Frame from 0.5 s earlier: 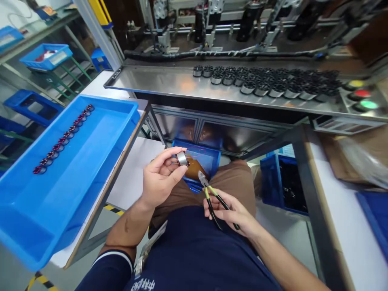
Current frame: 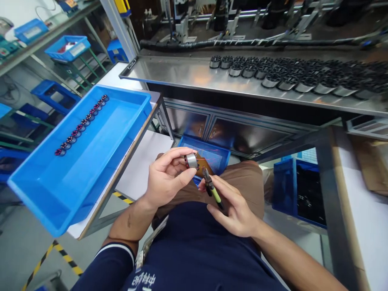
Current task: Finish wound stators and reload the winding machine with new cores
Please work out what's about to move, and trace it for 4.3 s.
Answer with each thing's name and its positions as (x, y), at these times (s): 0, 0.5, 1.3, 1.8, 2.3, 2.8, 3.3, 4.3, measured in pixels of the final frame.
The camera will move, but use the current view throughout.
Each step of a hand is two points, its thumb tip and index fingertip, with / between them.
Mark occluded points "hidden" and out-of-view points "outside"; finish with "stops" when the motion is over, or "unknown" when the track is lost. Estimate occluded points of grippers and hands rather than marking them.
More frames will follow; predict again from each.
green and black wire cutters: (212, 188) (212, 189) (211, 188) (211, 186) (211, 176) (226, 197) (219, 196) (229, 177)
left hand: (196, 171)/(193, 151) (198, 170)/(195, 151) (195, 171)/(197, 158) (194, 174)/(198, 160) (195, 179)/(197, 166) (195, 171)/(200, 161) (191, 174)/(193, 160) (187, 169)/(192, 161)
right hand: (208, 203)/(203, 174) (212, 197)/(202, 174) (213, 198)/(203, 172) (212, 194)/(204, 166) (212, 189)/(203, 163) (233, 222)/(212, 181) (225, 222)/(205, 181) (227, 196)/(218, 171)

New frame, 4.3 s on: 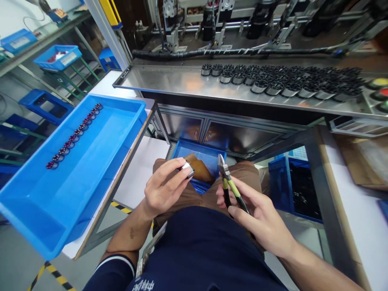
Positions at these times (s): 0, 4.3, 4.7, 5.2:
green and black wire cutters: (228, 183) hidden (201, 63) (201, 63)
right hand: (227, 202)/(217, 177) outside unknown

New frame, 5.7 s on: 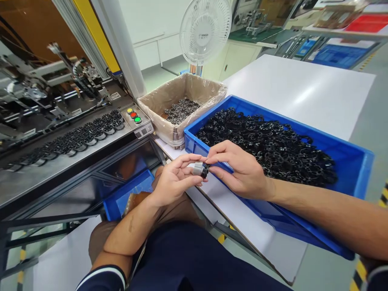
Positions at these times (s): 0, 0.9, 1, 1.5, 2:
silver stator core: (198, 168) (195, 172) (194, 171) (192, 159) (185, 160)
black plastic end cap: (205, 171) (202, 174) (202, 173) (197, 161) (180, 161)
left hand: (204, 178)/(200, 159) (207, 186)/(200, 162) (208, 186)/(198, 161) (195, 164)/(195, 151) (195, 168)/(191, 148)
right hand: (210, 165)/(205, 163) (205, 178)/(202, 167) (206, 177)/(203, 167) (218, 140)/(217, 134) (222, 131)/(228, 134)

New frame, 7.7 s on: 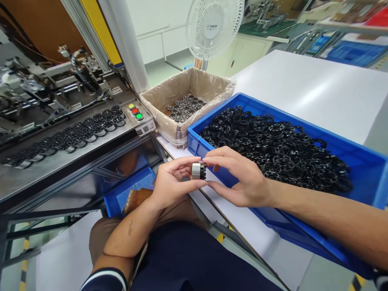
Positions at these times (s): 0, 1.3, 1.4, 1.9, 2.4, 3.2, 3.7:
silver stator core: (196, 171) (198, 173) (198, 174) (182, 156) (182, 163) (197, 170) (199, 176)
black plastic end cap: (203, 171) (204, 175) (204, 176) (183, 160) (177, 165) (191, 170) (194, 175)
left hand: (209, 186)/(201, 160) (208, 187)/(203, 161) (209, 188)/(204, 162) (185, 158)/(187, 149) (190, 172)/(189, 153) (211, 184)/(205, 157) (212, 193)/(208, 165)
right hand: (209, 176)/(202, 164) (207, 180)/(204, 170) (206, 183)/(203, 172) (230, 137)/(223, 136) (222, 137)/(231, 136) (209, 172)/(204, 164) (210, 182)/(203, 176)

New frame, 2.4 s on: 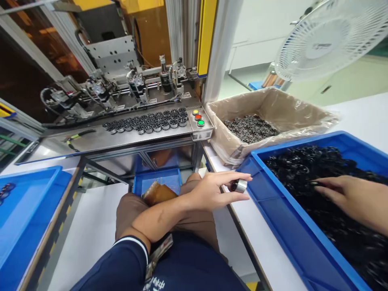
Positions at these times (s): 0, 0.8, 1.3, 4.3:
silver stator core: (242, 186) (267, 205) (267, 212) hidden
black plastic end cap: (234, 186) (258, 201) (260, 208) hidden
black plastic end cap: hidden (281, 211) (277, 218) hidden
left hand: (253, 201)/(254, 179) (289, 232)/(281, 195) (288, 244)/(282, 206) (259, 117)/(252, 103)
right hand: (300, 178)/(313, 182) (285, 215)/(287, 204) (285, 227)/(279, 217) unknown

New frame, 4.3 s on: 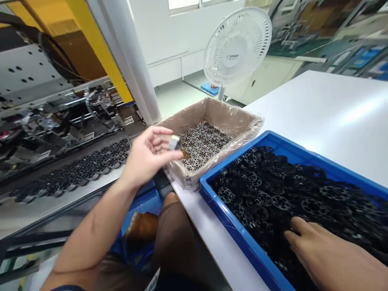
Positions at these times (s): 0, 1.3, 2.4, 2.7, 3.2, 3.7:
silver stator core: (174, 143) outside outside (188, 235) (182, 256) outside
black plastic end cap: hidden outside outside (190, 243) (176, 256) outside
left hand: (183, 153)/(175, 135) outside/(218, 275) outside/(220, 266) (190, 250)/(195, 222) outside/(199, 239) outside/(226, 283)

